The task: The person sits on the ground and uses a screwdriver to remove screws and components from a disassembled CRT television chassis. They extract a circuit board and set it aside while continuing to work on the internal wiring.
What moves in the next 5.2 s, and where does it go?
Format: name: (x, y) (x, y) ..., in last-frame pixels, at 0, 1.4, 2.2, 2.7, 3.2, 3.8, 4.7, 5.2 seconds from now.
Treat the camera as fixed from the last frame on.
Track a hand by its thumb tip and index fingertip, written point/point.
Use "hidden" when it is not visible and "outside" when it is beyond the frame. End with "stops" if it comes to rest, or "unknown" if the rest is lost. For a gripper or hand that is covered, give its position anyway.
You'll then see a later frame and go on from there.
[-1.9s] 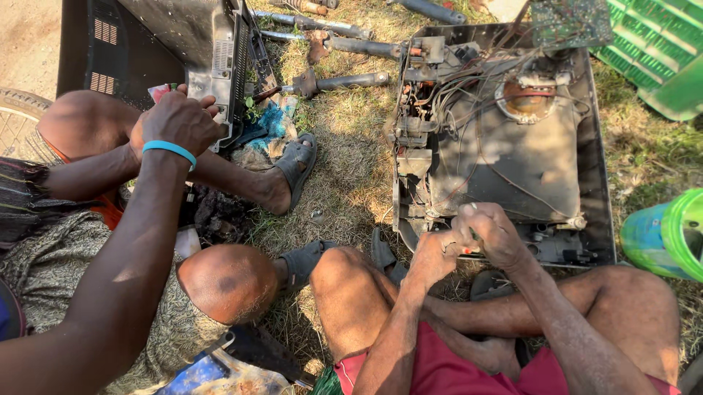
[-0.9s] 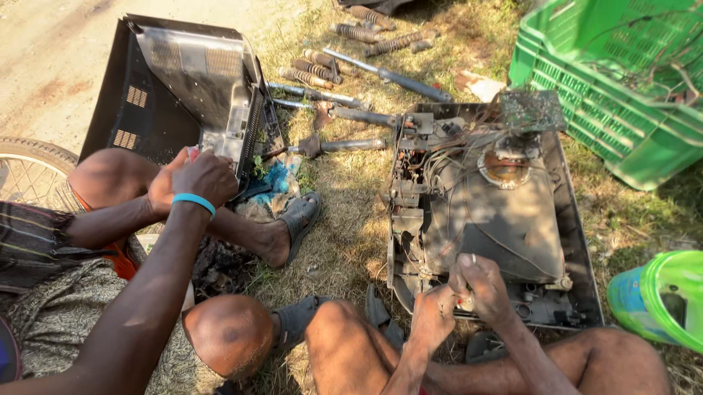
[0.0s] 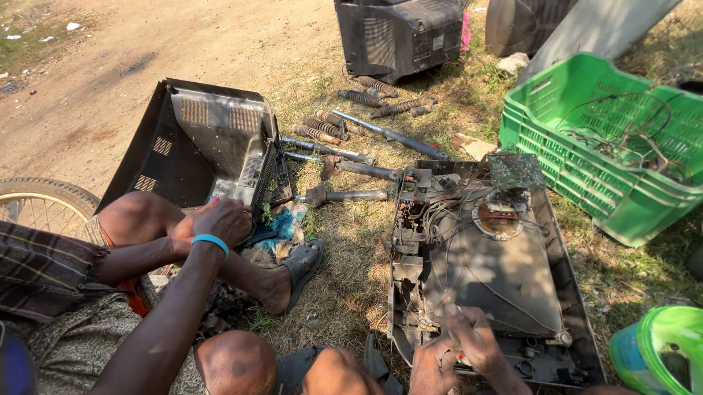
screwdriver with green handle and yellow shaft: hidden hidden hidden hidden (458, 344) (462, 361) (447, 351) (457, 338)
left hand: (219, 194)/(248, 204) (219, 196)/(236, 192) (218, 199)/(249, 201) (225, 233)/(223, 227) (224, 238)/(222, 240) (216, 240)/(208, 241) (222, 240)/(220, 233) (225, 206)/(246, 201)
right hand: (458, 304)/(458, 332) (453, 309)/(445, 334) (470, 320)/(459, 335) (453, 330)/(444, 342) (457, 347)/(461, 329) (461, 322)/(462, 353) (452, 310)/(451, 339) (474, 308)/(462, 315)

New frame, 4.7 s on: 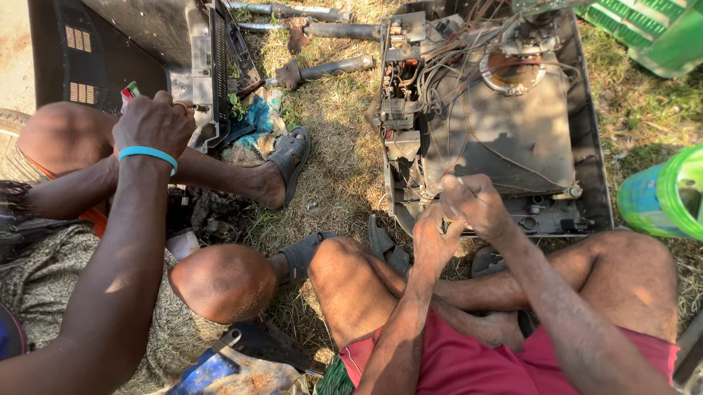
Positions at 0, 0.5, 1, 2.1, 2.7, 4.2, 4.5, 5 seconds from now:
screwdriver with green handle and yellow shaft: (453, 219) (464, 205) (470, 211) (461, 206) (472, 205) (465, 205) (436, 200) (426, 196)
left hand: (173, 132)/(168, 124) (162, 87)/(190, 77) (143, 69)/(171, 64) (159, 83)/(171, 68) (146, 78)/(165, 65) (442, 196)/(445, 199) (441, 216)/(439, 205) (426, 204)/(426, 191)
right hand: (459, 176)/(458, 206) (486, 170)/(471, 180) (479, 170)/(465, 194) (470, 178)/(467, 172) (459, 198)/(476, 174) (456, 208)/(463, 194) (477, 204)/(473, 185) (439, 219)/(446, 211)

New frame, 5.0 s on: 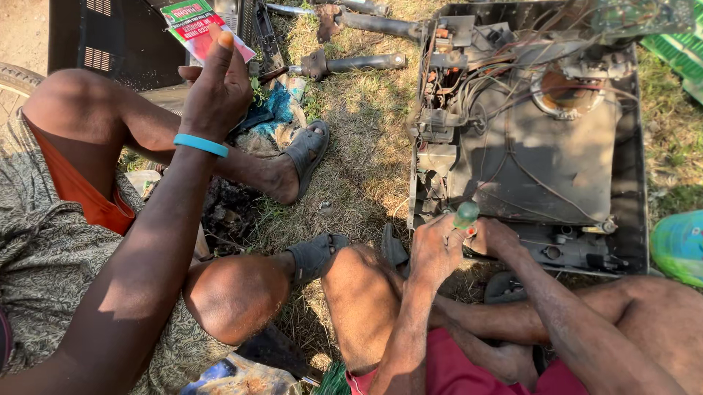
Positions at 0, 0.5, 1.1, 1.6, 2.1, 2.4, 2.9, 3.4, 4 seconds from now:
screwdriver with green handle and yellow shaft: (461, 224) (464, 214) (462, 211) (486, 222) (594, 262) (627, 268) (616, 256) (562, 228) (518, 218)
left hand: (461, 233)/(462, 218) (459, 222)/(456, 212) (467, 220)/(466, 208) (485, 231)/(491, 219) (485, 246)/(492, 238) (480, 250)/(489, 244) (487, 248)/(509, 222) (456, 251)/(466, 233) (447, 234)/(442, 218)
right hand: (462, 242)/(469, 233) (453, 247)/(459, 239) (582, 236)/(596, 238) (538, 248)/(535, 190) outside outside outside (663, 166)/(635, 192) (572, 167)/(553, 189)

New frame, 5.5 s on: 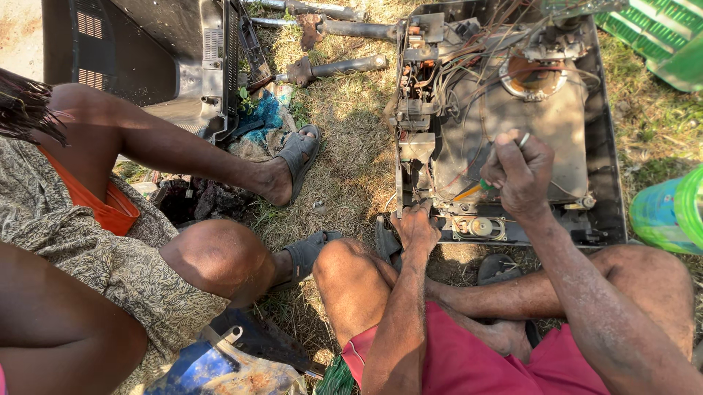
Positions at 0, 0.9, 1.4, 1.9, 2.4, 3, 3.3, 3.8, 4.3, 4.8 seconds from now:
screwdriver with green handle and yellow shaft: (475, 190) (473, 192) (474, 191) (474, 189) (453, 188) (471, 197) (479, 197) (483, 190) (498, 193) (495, 204)
left hand: (432, 223)/(429, 207) (428, 208)/(431, 191) (434, 205)/(439, 192) (433, 208)/(440, 192) (438, 185)/(457, 170) (427, 215)/(429, 208) (430, 216)/(429, 201) (428, 205)/(430, 196) stops
right hand: (502, 140)/(499, 166) (499, 143)/(497, 171) (501, 139)/(499, 166) (496, 141)/(488, 167) (471, 157)/(466, 183) (495, 161)/(478, 177) (514, 157)/(497, 172) (529, 148)/(511, 163) (545, 154)/(527, 169) (540, 170)/(520, 185)

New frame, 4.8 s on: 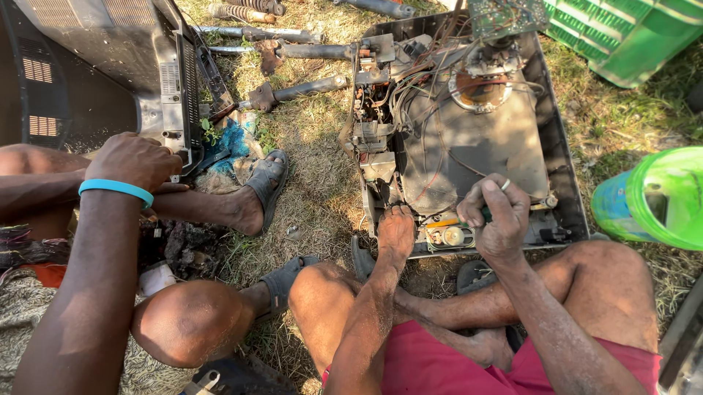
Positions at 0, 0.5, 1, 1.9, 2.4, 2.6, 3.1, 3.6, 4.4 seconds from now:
screwdriver with green handle and yellow shaft: (453, 222) (451, 237) (443, 248) (446, 246) (438, 227) (422, 198) hidden hidden (488, 191)
large main circuit board: (372, 125) (372, 125) (372, 125) (372, 125) (376, 122) (372, 109) (366, 89) (409, 115) (420, 151)
left hand: (401, 220)/(399, 214) (413, 238)/(401, 214) (435, 247)/(427, 232) (380, 205)/(368, 197) (360, 121)/(341, 114) (357, 111)/(348, 102) (320, 106)/(312, 90) (174, 145)/(171, 151) (435, 175)/(439, 160)
right hand: (490, 186)/(474, 201) (481, 210)/(472, 224) (471, 229)/(458, 239) (466, 228)/(459, 243) (451, 203)/(443, 216) (422, 139)/(422, 141) (370, 72)/(402, 72) (429, 132)/(457, 95) (467, 176)/(473, 160)

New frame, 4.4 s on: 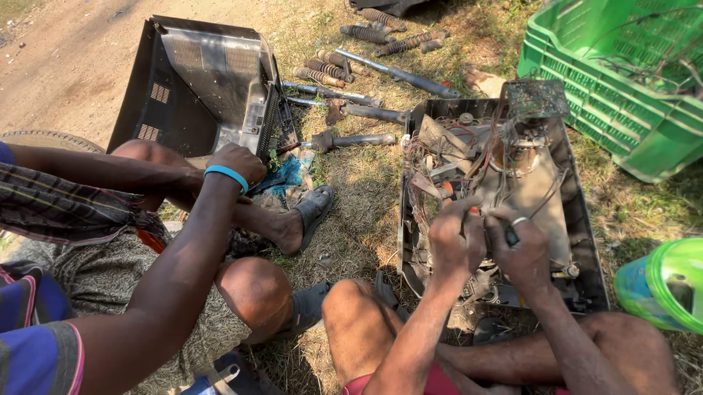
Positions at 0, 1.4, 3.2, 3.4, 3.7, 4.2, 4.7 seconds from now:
screwdriver with green handle and yellow shaft: (507, 235) (543, 288) (592, 176) (583, 198) (561, 218) (556, 239) (558, 247)
large main circuit board: (453, 203) (465, 243) stops
small square circuit board: (536, 99) (545, 108) (517, 101) (467, 155) (473, 198) (533, 158) (533, 158)
left hand: (464, 217)/(469, 206) (540, 128)/(552, 89) (517, 108)/(520, 120) (324, 162)/(321, 166) (257, 180)/(254, 184) (258, 183)/(263, 181) (527, 101)/(522, 108)
right hand: (490, 221)/(497, 208) (602, 224)/(599, 225) (591, 220)/(583, 209) (582, 246)/(575, 232) (554, 283)/(559, 262) (551, 301)/(560, 280) (553, 310)/(567, 289)

